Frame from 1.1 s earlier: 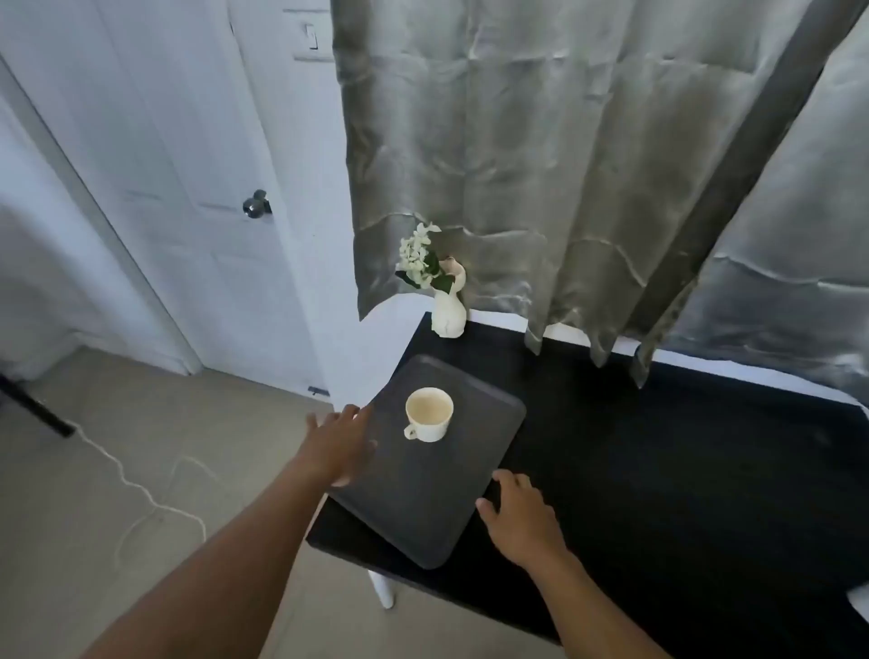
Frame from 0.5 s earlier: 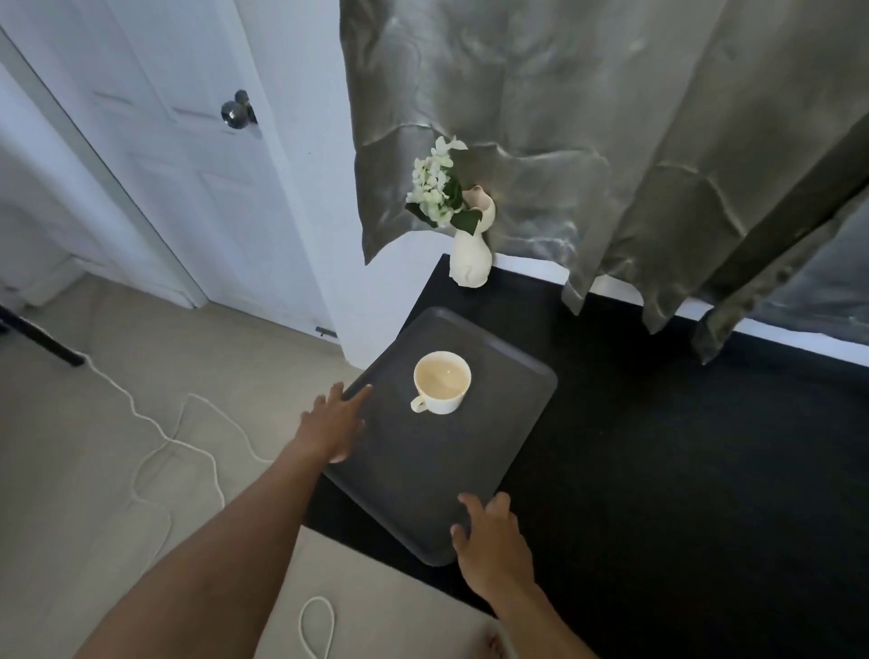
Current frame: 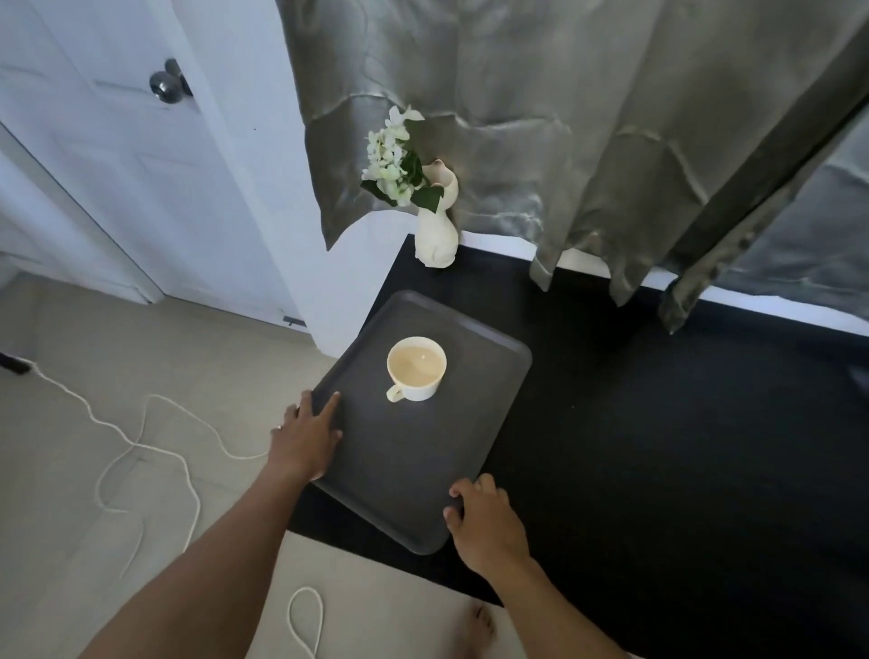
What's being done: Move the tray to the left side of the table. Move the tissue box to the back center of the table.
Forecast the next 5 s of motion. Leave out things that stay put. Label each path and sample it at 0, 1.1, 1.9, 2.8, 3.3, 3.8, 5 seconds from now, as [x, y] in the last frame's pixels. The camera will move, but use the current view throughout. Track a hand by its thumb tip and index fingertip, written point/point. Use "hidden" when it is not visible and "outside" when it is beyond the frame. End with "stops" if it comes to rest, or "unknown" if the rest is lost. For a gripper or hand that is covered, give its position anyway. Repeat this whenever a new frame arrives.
dark gray tray with a cream cup: [414, 421] [510, 409] [533, 364] [537, 342] [528, 343] stops
left hand: [340, 429]/[335, 391] [441, 450]/[434, 406] [450, 393]/[450, 361] [458, 369]/[456, 339] [557, 384]/[546, 388] [808, 522]/[795, 509] outside
right hand: [445, 503]/[449, 486] [557, 516]/[577, 471] [595, 450]/[604, 419] [592, 418]/[601, 385] [680, 447]/[678, 458] outside outside

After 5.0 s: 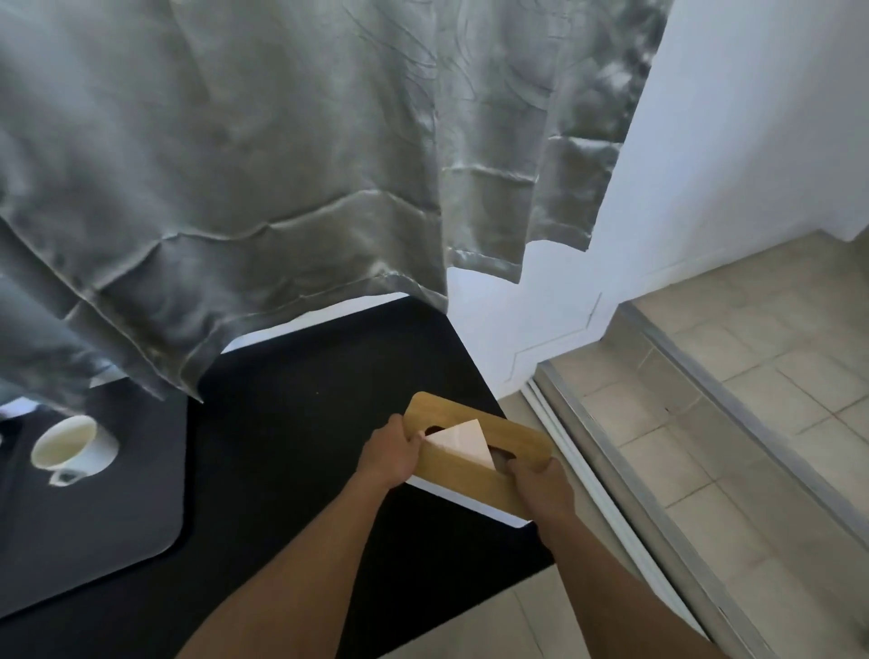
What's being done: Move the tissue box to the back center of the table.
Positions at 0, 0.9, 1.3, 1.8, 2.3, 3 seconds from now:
white tissue box with wooden lid: [472, 455] [332, 401] [329, 373] [323, 352] [325, 346] [301, 332]
left hand: [421, 431]/[409, 425] [254, 392]/[243, 398] [250, 355]/[238, 366] [244, 334]/[232, 339] [242, 328]/[231, 334] [201, 331]/[198, 338]
right hand: [507, 457]/[532, 460] [338, 360]/[353, 357] [330, 326]/[342, 328] [316, 305]/[333, 307] [316, 299]/[334, 304] [293, 298]/[316, 300]

